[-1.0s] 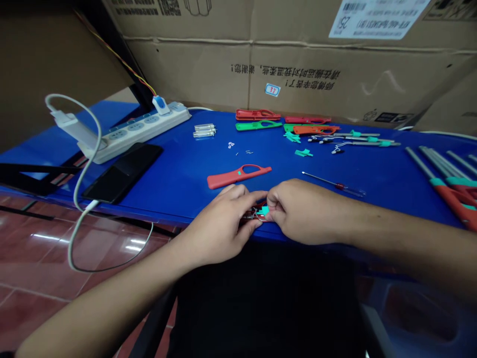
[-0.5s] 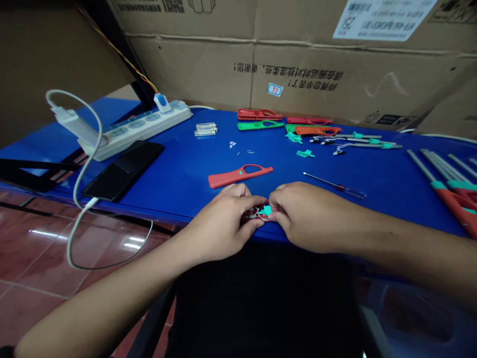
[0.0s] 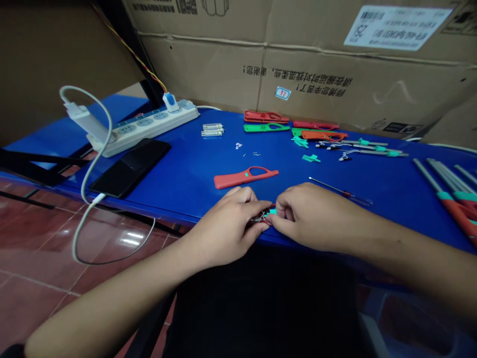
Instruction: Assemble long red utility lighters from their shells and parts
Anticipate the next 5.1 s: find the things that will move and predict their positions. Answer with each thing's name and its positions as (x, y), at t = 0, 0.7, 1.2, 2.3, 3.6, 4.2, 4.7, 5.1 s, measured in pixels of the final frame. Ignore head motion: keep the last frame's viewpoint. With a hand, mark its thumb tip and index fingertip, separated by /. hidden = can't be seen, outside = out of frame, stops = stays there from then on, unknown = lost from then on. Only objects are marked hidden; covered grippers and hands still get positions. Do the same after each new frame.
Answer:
open red lighter body with metal nozzle: (267, 218) (270, 217) (271, 217) (276, 217) (281, 218) (284, 222) (283, 225) (280, 220)
teal plastic trigger: (271, 212) (274, 213) (273, 213) (276, 212) (286, 204) (296, 194) stops
left hand: (265, 224)/(275, 207) (267, 225)/(270, 208) (267, 226)/(268, 213) (262, 221)/(274, 220) (257, 221)/(280, 227) (252, 224)/(284, 229) (249, 223)/(279, 229) (260, 207)/(274, 210)
right hand: (275, 217)/(290, 226) (280, 218)/(283, 225) (286, 213)/(284, 218) (287, 217)/(287, 224) (294, 208)/(273, 205) (306, 204)/(280, 193) (304, 201)/(286, 193) (304, 191)/(286, 191)

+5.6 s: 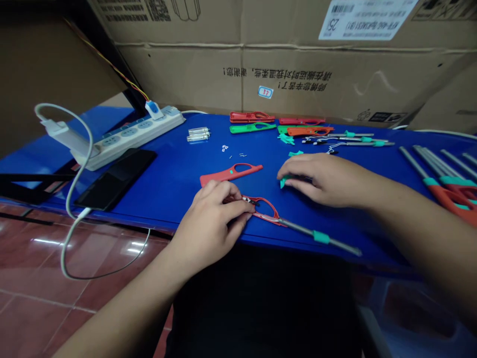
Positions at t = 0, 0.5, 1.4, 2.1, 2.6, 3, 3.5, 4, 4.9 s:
open red lighter body with metal nozzle: (268, 214) (264, 210) (262, 215) (259, 214) (258, 214) (259, 214) (259, 213) (256, 210) (256, 209)
teal plastic trigger: (283, 182) (257, 195) (255, 208) (256, 210) (257, 210) (259, 208) (267, 210) (267, 212) (260, 210)
left hand: (247, 214)/(255, 211) (247, 216)/(250, 203) (245, 216)/(253, 216) (242, 217)/(254, 216) (242, 219)/(254, 216) (241, 216)/(256, 215) (242, 217)/(254, 215) (237, 216)/(264, 217) (240, 218)/(263, 217)
right hand: (288, 184)/(277, 185) (266, 194)/(259, 198) (257, 204)/(250, 212) (259, 207)/(246, 212) (265, 215)/(247, 216) (267, 215)/(252, 218) (273, 214)/(259, 219) (274, 214)/(260, 219) (269, 212)/(269, 221)

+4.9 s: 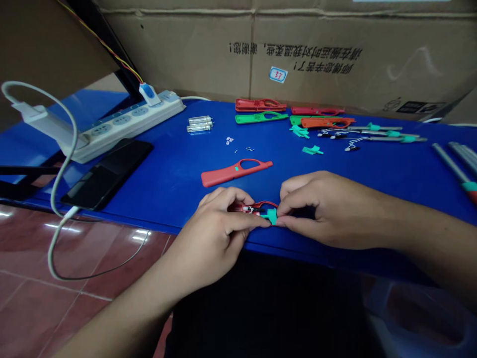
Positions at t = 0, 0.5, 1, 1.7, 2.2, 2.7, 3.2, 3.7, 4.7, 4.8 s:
teal plastic trigger: (271, 216) (270, 214) (272, 214) (268, 214) (272, 214) (267, 213) (268, 211) (259, 213) (268, 214) (268, 215)
left hand: (246, 224)/(273, 225) (246, 224)/(274, 224) (246, 222)/(272, 225) (251, 223)/(257, 208) (255, 224)/(265, 219) (253, 225)/(256, 213) (250, 226)/(269, 226) (247, 225)/(271, 227) (256, 232)/(259, 221) (256, 232)/(259, 220)
right hand: (281, 220)/(281, 229) (284, 221)/(293, 233) (291, 221)/(294, 232) (292, 227)/(291, 234) (295, 226)/(293, 231) (291, 223)/(289, 229) (289, 223)/(288, 231) (301, 236)/(282, 232) (276, 221)/(294, 232) (274, 221)/(293, 229)

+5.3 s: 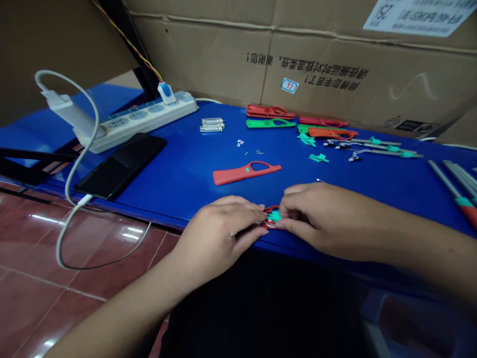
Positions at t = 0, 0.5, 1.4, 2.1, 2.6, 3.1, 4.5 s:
left hand: (265, 231)/(270, 221) (266, 232)/(272, 222) (257, 226)/(275, 230) (259, 225)/(278, 223) (261, 227)/(265, 202) (263, 225)/(274, 208) (266, 229)/(268, 211)
right hand: (276, 221)/(292, 228) (280, 220)/(289, 231) (295, 230)/(294, 241) (276, 225)/(286, 229) (274, 222)/(285, 228) (274, 219)/(288, 228) (277, 220)/(280, 228)

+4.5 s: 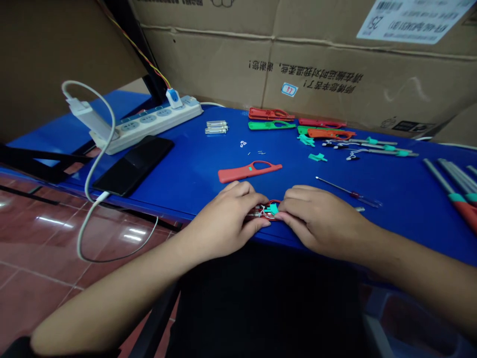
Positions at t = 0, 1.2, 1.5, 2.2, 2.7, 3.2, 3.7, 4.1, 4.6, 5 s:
open red lighter body with metal nozzle: (269, 213) (271, 212) (272, 214) (274, 215) (272, 215) (287, 210) (293, 209) (302, 191) (300, 202) (298, 217)
teal plastic trigger: (272, 209) (272, 207) (272, 209) (272, 207) (267, 206) (308, 177) (312, 178) stops
red lighter shell half with teal button: (248, 171) (248, 171) (248, 171) (248, 171) (248, 171) (248, 171) (248, 171) (273, 165) (258, 174) (253, 182)
left hand: (268, 223)/(270, 206) (269, 225)/(261, 211) (266, 227)/(265, 214) (264, 229)/(262, 217) (263, 223)/(256, 212) (272, 219)/(269, 206) (264, 213)/(268, 194) (276, 191)/(279, 185) (279, 209)/(278, 203) (277, 227)/(278, 221)
right hand: (279, 214)/(282, 222) (274, 203)/(289, 218) (274, 203)/(286, 216) (270, 202)/(291, 217) (268, 198)/(284, 215) (315, 181)/(319, 184) (337, 222)/(328, 219) (337, 210)/(334, 202) (311, 216)/(310, 211) (318, 235)/(307, 225)

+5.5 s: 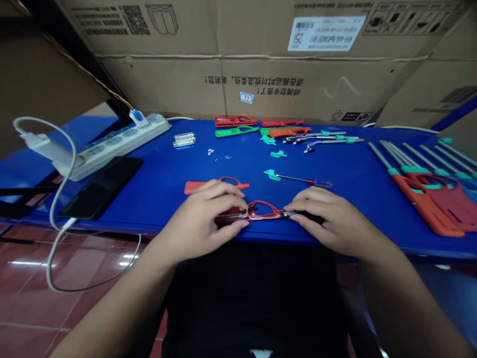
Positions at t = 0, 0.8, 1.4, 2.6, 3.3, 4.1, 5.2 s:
open red lighter body with metal nozzle: (264, 212) (273, 205) (275, 210) (268, 213) (266, 214) (268, 213) (271, 212)
left hand: (247, 222)/(250, 211) (276, 213)/(277, 216) (277, 213)/(276, 215) (265, 219)/(270, 218) (264, 221)/(266, 218) (265, 220)/(273, 220) (264, 220)/(277, 218)
right hand: (294, 216)/(282, 212) (290, 215)/(277, 213) (291, 215)/(276, 212) (288, 215)/(274, 214) (282, 220)/(284, 219) (281, 218)/(281, 221) (288, 217)/(277, 216)

